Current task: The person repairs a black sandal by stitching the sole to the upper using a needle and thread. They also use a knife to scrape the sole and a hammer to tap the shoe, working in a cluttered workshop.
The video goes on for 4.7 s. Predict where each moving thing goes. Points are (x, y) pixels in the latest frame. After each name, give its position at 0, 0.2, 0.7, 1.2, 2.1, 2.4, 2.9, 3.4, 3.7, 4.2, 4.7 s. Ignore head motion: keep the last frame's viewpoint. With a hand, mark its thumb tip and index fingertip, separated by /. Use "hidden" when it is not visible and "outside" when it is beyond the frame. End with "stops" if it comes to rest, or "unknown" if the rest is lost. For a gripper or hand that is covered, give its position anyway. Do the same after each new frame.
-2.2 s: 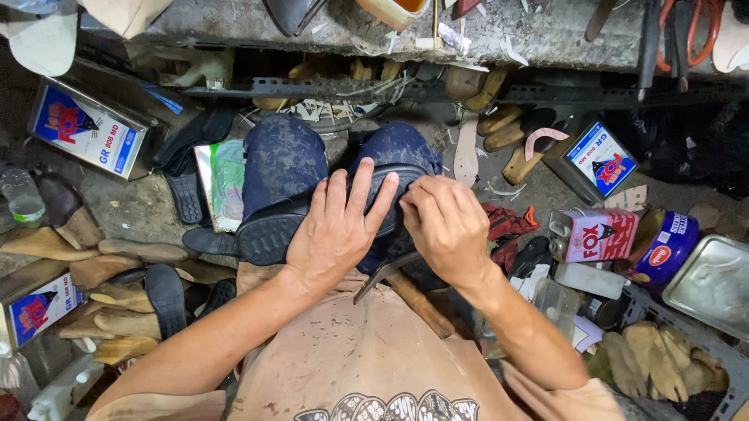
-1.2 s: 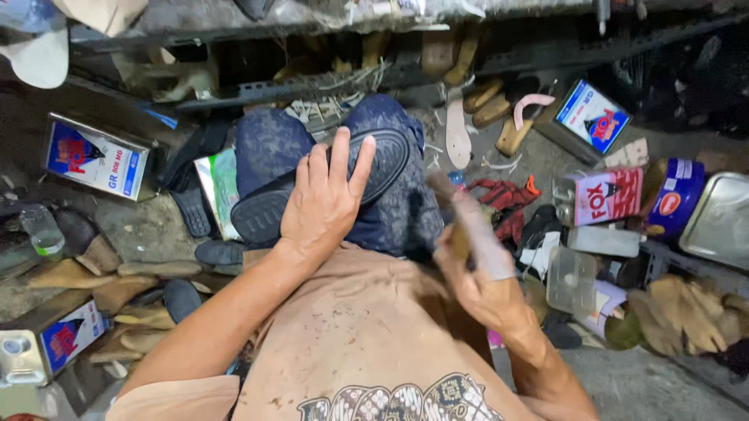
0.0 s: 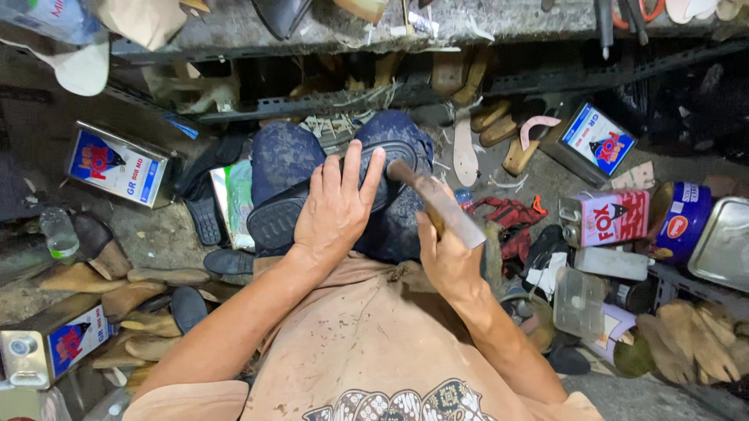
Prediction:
black sandal on a wooden last: (334, 193) (333, 192) (332, 192) (325, 176) (329, 183) (335, 173) (332, 201) (338, 255) (334, 256) (212, 263) (255, 263)
wooden-handled hammer: (438, 213) (452, 228) (438, 214) (439, 286) (424, 280) stops
left hand: (361, 184)/(380, 153) (362, 183)/(379, 153) (361, 182)/(378, 155) (348, 204)/(314, 145) (323, 219)/(276, 175) (350, 200)/(305, 140) (394, 248)/(265, 156) (351, 301)/(314, 212) (362, 300)/(315, 219) (260, 317)/(132, 217) (299, 303)/(211, 219)
right hand: (436, 217)/(425, 189) (438, 224)/(430, 190) (419, 214)/(422, 191) (448, 281)/(453, 263) (333, 220)/(353, 126) (388, 131)/(334, 121) (409, 173)/(366, 106) (382, 286)/(381, 215) (377, 283)/(374, 196) (462, 104)/(458, 83) (408, 11)/(422, 16)

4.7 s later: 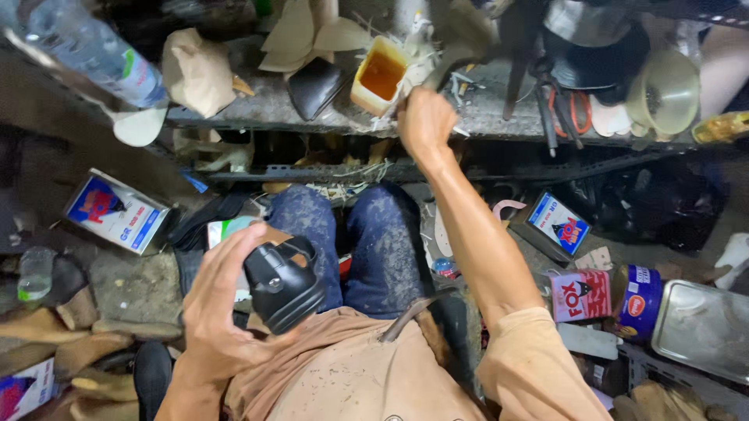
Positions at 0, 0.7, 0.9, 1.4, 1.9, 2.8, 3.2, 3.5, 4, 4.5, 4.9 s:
black sandal on a wooden last: (281, 281) (283, 308) (316, 308) (320, 320) (298, 324) (265, 328) (243, 322) (236, 322) (232, 322) (225, 328) (218, 324)
thin yellow needle-like stick: hidden (460, 211) (462, 331) (385, 390) (376, 405) (344, 376) (307, 377) (300, 356) (293, 345) (291, 253) (304, 283)
left hand: (311, 322)/(254, 240) (319, 351)/(276, 263) (349, 342)/(314, 262) (360, 379)/(341, 272) (331, 382)/(313, 276) (299, 368)/(255, 293) (266, 369)/(203, 316) (235, 382)/(177, 331) (229, 394)/(162, 347) (220, 402)/(147, 349) (204, 391)/(136, 348)
right hand: (408, 111)/(418, 116) (466, 241)/(462, 206) (508, 366)/(458, 330) outside/(377, 383) outside/(362, 397) (347, 399)/(341, 375) (315, 393)/(302, 381) (309, 366)/(293, 367) (302, 344)/(289, 351) (294, 309)/(279, 258) (299, 304)/(283, 289)

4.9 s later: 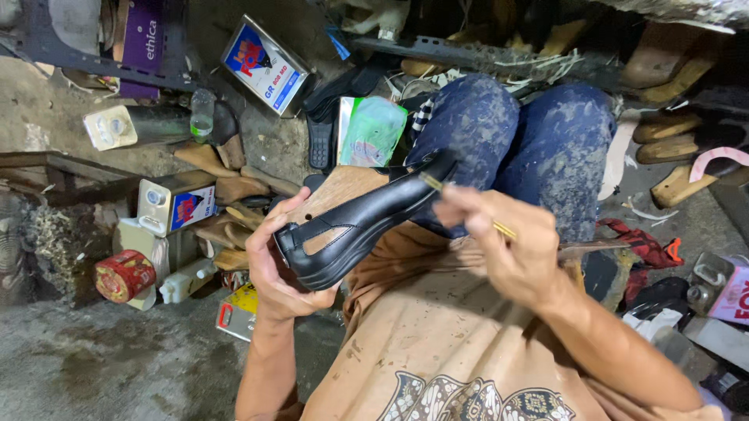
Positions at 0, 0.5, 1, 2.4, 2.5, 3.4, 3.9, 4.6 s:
black sandal on a wooden last: (360, 220) (365, 218) (366, 218) (496, 188) (497, 188) (492, 188) (501, 198) (544, 230)
thin yellow needle-like stick: (468, 206) (417, 247) (454, 231) (561, 236) (567, 236) (589, 239) (642, 199) (617, 243)
left hand: (340, 279)/(287, 222) (353, 283)/(291, 229) (352, 286)/(290, 231) (430, 222)/(438, 174) (430, 222)/(437, 173) (431, 221)/(436, 173) (424, 223)/(433, 171) (558, 305)/(532, 190)
right hand: (456, 228)/(440, 205) (420, 252)/(401, 248) (452, 241)/(436, 234) (560, 250)/(541, 233) (566, 252)/(549, 234) (589, 252)/(568, 236) (587, 224)/(608, 175) (559, 293)/(585, 251)

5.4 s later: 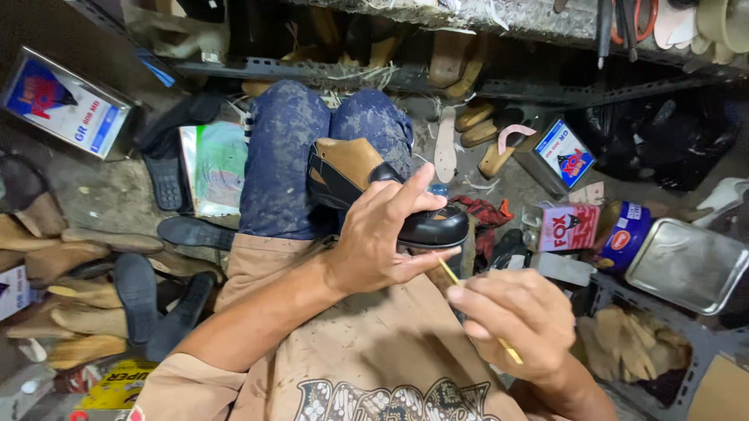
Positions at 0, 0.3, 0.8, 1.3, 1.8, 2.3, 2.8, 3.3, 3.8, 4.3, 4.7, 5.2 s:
black sandal on a wooden last: (386, 196) (385, 193) (381, 190) (373, 201) (350, 204) (335, 204) (301, 199) (276, 190) (288, 192) stops
thin yellow needle-like stick: (479, 309) (440, 287) (486, 292) (455, 301) (436, 294) (399, 293) (350, 197) (298, 197) (318, 250) (327, 241) (342, 227) (342, 245)
left hand: (457, 253)/(426, 180) (461, 251)/(436, 179) (452, 252)/(419, 174) (405, 263)/(362, 179) (362, 268)/(293, 192) (322, 277)/(241, 207) (270, 273)/(202, 205) (221, 275)/(274, 248) (237, 280)/(266, 254) (221, 274)/(284, 246) (220, 275)/(274, 250) (215, 273)/(271, 250)
right hand: (473, 327)/(458, 296) (438, 306)/(428, 279) (475, 306)/(462, 282) (456, 319)/(436, 292) (438, 313)/(412, 292) (411, 305)/(379, 292) (333, 243)/(335, 195) (287, 236)/(272, 192) (313, 260)/(290, 248) (322, 250)/(308, 249) (341, 236)/(325, 235) (335, 245)/(317, 244)

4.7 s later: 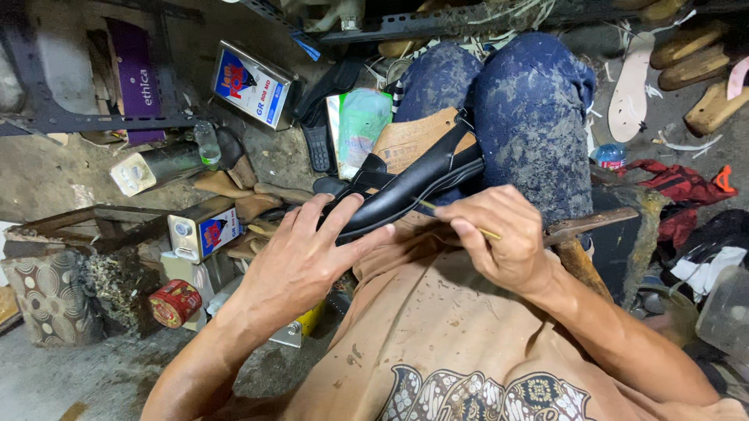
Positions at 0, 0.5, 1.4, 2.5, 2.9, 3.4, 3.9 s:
black sandal on a wooden last: (407, 175) (406, 177) (404, 180) (398, 186) (398, 187) (398, 186) (431, 171)
thin yellow needle-like stick: (459, 219) (458, 238) (497, 193) (518, 180) (521, 169) (582, 136) outside
left hand: (343, 252)/(389, 234) (339, 250)/(386, 234) (336, 253)/(385, 236) (323, 249)/(368, 247) (321, 246)/(366, 245) (331, 257)/(351, 245) (425, 221)/(416, 147)
right hand: (456, 230)/(441, 225) (449, 239)/(432, 233) (498, 196)/(479, 195) (525, 178)/(500, 181) (534, 165)/(500, 178) (584, 132)/(557, 124) outside

